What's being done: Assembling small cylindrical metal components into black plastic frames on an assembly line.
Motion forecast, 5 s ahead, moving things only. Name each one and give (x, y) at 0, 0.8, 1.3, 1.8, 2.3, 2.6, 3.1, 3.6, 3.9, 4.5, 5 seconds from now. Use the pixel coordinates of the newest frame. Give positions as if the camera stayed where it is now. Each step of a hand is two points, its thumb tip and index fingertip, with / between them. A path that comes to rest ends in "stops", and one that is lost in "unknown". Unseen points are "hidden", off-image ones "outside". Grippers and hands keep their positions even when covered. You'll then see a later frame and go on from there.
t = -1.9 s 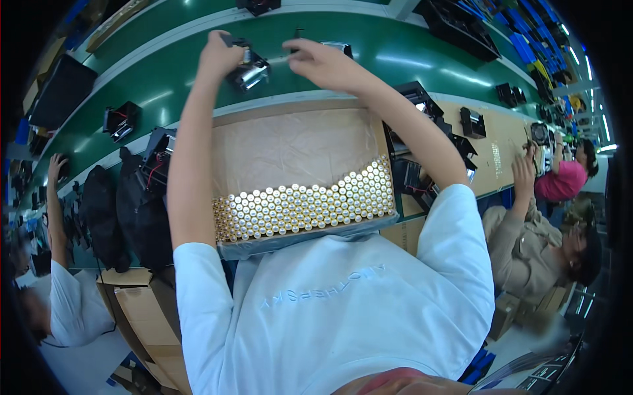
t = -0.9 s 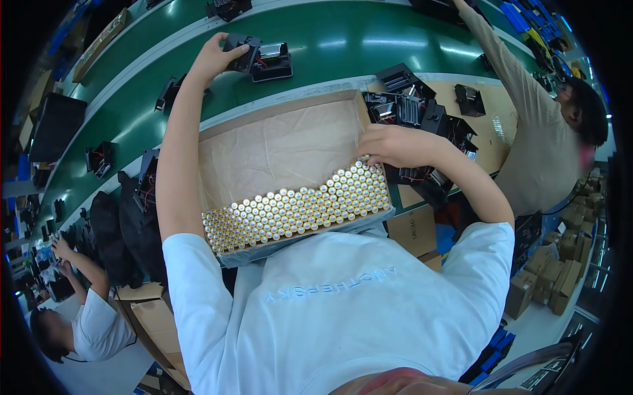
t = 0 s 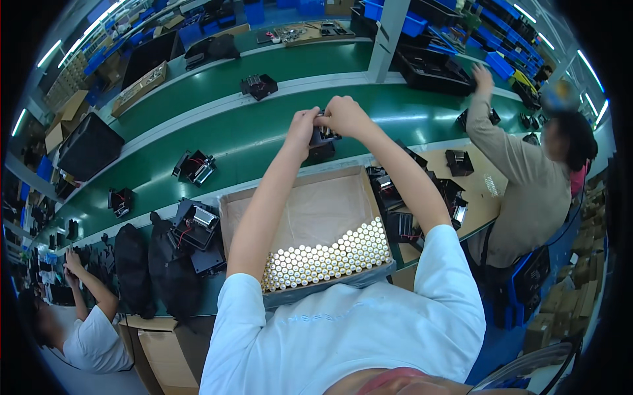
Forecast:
black battery holder assembly: (321, 138) (292, 139) (290, 142) (286, 148) (308, 142) (301, 146) (315, 133) stops
black battery holder assembly: (411, 158) (411, 158) (411, 158) (411, 158) (411, 158) (411, 158) (405, 158) (417, 145) (403, 128) (323, 122) (297, 132)
handful of gold AA batteries: (325, 128) (315, 127) (313, 133) (308, 133) (311, 130) hidden hidden hidden hidden hidden hidden
handful of gold AA batteries: hidden hidden hidden hidden hidden hidden (351, 237) (350, 234) (356, 209) (328, 112) (294, 122)
left hand: (310, 108)/(315, 111) (313, 126)/(302, 113) (308, 129)/(299, 119) (315, 140)/(301, 119) (312, 138)/(303, 117) (286, 131)/(279, 113) (386, 149)/(386, 138) (407, 141)/(407, 137) (386, 118)/(384, 110) (307, 92)/(316, 97) (303, 116)/(305, 114)
right hand: (319, 120)/(335, 123) (320, 137)/(316, 126) (316, 140)/(312, 125) (301, 116)/(299, 103) (317, 125)/(315, 120) (355, 221)/(350, 211) (341, 248)/(344, 240) (336, 249)/(342, 239) (339, 223)/(350, 218) (312, 99)/(334, 108) (305, 121)/(315, 116)

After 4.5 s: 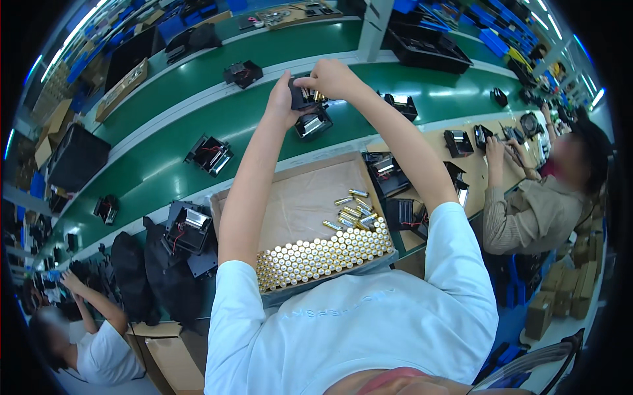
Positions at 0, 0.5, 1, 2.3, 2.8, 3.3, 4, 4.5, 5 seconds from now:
black battery holder assembly: (310, 107) (277, 120) (268, 124) (153, 190) stops
black battery holder assembly: (399, 106) (399, 106) (399, 106) (322, 118) (311, 121) (306, 125) (302, 126) (295, 127) (292, 127)
handful of gold AA batteries: (315, 95) (280, 108) (281, 110) (148, 187) stops
handful of gold AA batteries: hidden hidden hidden (317, 141) (316, 108) (330, 117) (304, 116) (297, 114) (298, 112)
left hand: (291, 73)/(301, 78) (289, 98)/(291, 96) (289, 104)/(278, 96) (311, 121)/(310, 111) (304, 102)/(304, 100) (298, 104)/(287, 102) (297, 101)/(291, 98) (292, 104)/(285, 101) (291, 105)/(281, 102)
right hand: (298, 81)/(322, 88) (291, 104)/(301, 98) (278, 88)/(297, 87) (323, 148)/(329, 147) (314, 109)/(322, 113) (318, 101)/(319, 109) (294, 99)/(304, 98) (296, 107)/(299, 103) (286, 100)/(287, 95)

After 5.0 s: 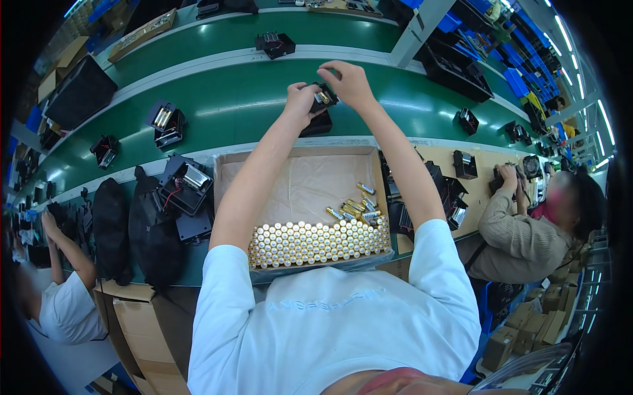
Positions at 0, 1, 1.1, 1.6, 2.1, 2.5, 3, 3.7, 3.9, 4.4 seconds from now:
black battery holder assembly: (319, 107) (320, 117) (164, 127) stops
black battery holder assembly: (390, 180) (390, 180) (396, 175) (395, 150) (372, 108) (354, 109) (341, 113) (318, 108) (314, 112) (310, 108)
handful of gold AA batteries: hidden hidden hidden (359, 207) (351, 209) (351, 204) (356, 98) (331, 100) (317, 104) (311, 94)
left hand: (318, 88)/(307, 83) (303, 96)/(297, 79) (308, 87)/(302, 70) (391, 134)/(402, 123) (367, 102)/(369, 92) (351, 94)/(346, 86) (341, 99)/(339, 92) (321, 91)/(309, 84) (321, 93)/(307, 82) (318, 102)/(302, 78)
right hand: (318, 81)/(319, 76) (389, 162)/(371, 129) (398, 168)/(383, 144) (405, 147)/(397, 139) (356, 214)/(362, 205) (354, 215)/(358, 202) (348, 104)/(355, 112) (329, 103)/(331, 98) (326, 104)/(327, 97) (315, 83)/(317, 80)

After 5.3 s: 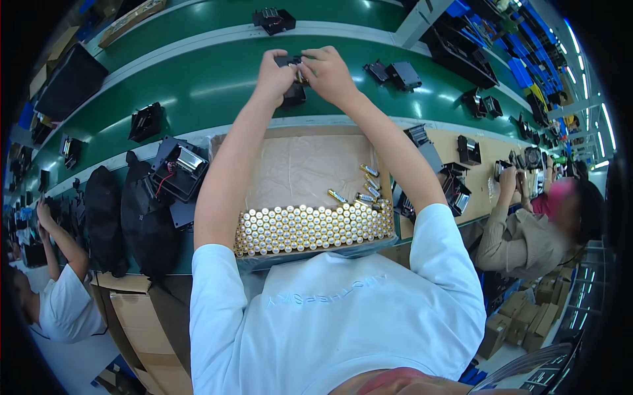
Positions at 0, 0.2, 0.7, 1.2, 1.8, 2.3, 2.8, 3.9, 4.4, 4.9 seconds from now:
black battery holder assembly: (292, 79) (292, 81) (134, 116) stops
black battery holder assembly: (394, 75) (394, 75) (394, 75) (394, 75) (389, 59) (363, 50) (336, 50) (344, 66) (325, 69) (310, 73)
handful of gold AA batteries: (300, 73) (301, 80) (143, 107) stops
handful of gold AA batteries: hidden (369, 181) (366, 184) (361, 177) (354, 168) (379, 163) (398, 112) (346, 63) (328, 64) (320, 68)
left hand: (296, 73)/(286, 56) (285, 72)/(278, 54) (301, 57)/(303, 38) (321, 74)/(328, 63) (338, 43)/(346, 37) (346, 35)/(340, 28) (341, 48)/(324, 48) (327, 52)/(319, 48) (325, 67)/(312, 47) (302, 61)/(296, 41)
right hand: (305, 66)/(308, 58) (311, 95)/(309, 83) (374, 188)/(371, 180) (365, 192)/(365, 184) (345, 179)/(346, 177) (363, 171)/(364, 166) (373, 113)/(371, 114) (339, 73)/(334, 60) (324, 50)/(326, 47) (330, 85)/(328, 79)

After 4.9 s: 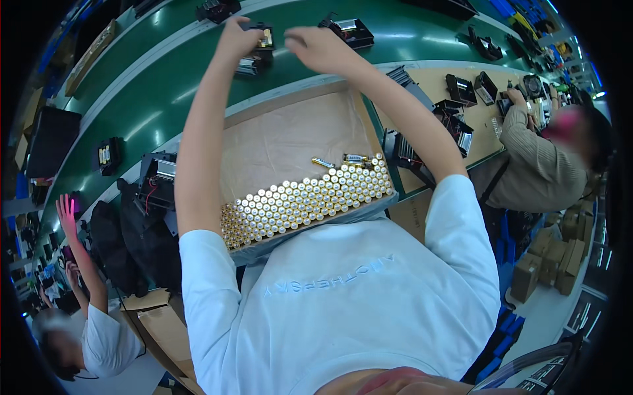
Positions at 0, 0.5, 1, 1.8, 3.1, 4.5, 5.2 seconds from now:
black battery holder assembly: (255, 47) (135, 98) stops
black battery holder assembly: (348, 33) (348, 33) (327, 32) (309, 41) (289, 44) (305, 16) (305, 16)
black battery holder assembly: (485, 45) (485, 45) (485, 45) (485, 45) (485, 45) (485, 45) (441, 26)
handful of gold AA batteries: (265, 39) (126, 96) stops
handful of gold AA batteries: hidden (321, 163) (326, 157) (323, 41) (323, 40) hidden hidden
handful of gold AA batteries: hidden hidden hidden (356, 146) (356, 146) (344, 143) (425, 70)
left hand: (261, 37)/(250, 19) (275, 30)/(282, 10) (287, 37)/(301, 17) (303, 28)/(302, 25) (310, 43)/(288, 26) (352, 29)/(359, 15) (387, 31)/(385, 21)
right hand: (294, 51)/(291, 45) (335, 180)/(333, 169) (329, 188)/(334, 174) (311, 26)/(324, 33) (303, 28)/(324, 40) (355, 146)/(353, 140) (420, 59)/(414, 61)

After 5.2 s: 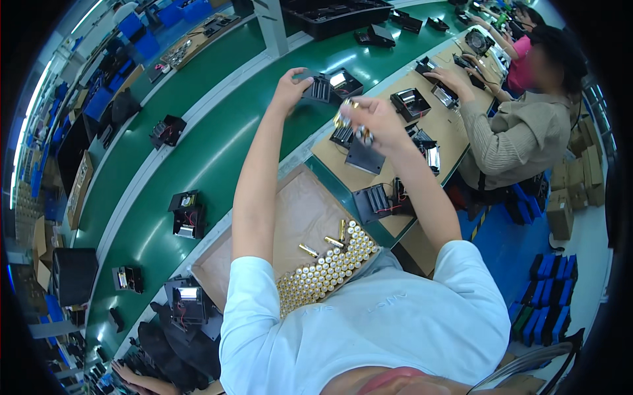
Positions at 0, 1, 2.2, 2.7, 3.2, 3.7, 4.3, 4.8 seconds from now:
black battery holder assembly: (329, 87) (234, 182) (179, 275) (166, 291) (157, 323) (138, 363) (135, 366) (136, 370)
handful of gold AA batteries: (352, 120) (277, 96) (266, 134) (269, 132) (237, 152) (216, 176) (212, 169) (210, 175)
left hand: (310, 82)/(304, 71) (278, 95)/(287, 96) (248, 118)/(254, 114) (248, 137)/(236, 122) (235, 164)/(227, 136) (221, 189)/(211, 147) (212, 173)/(191, 158) (199, 179)/(190, 169)
right hand: (342, 111)/(340, 113) (289, 102)/(292, 98) (267, 134)/(260, 130) (261, 125)/(261, 122) (250, 140)/(250, 139) (231, 165)/(228, 165) (214, 165)/(202, 165) (208, 176)/(200, 176)

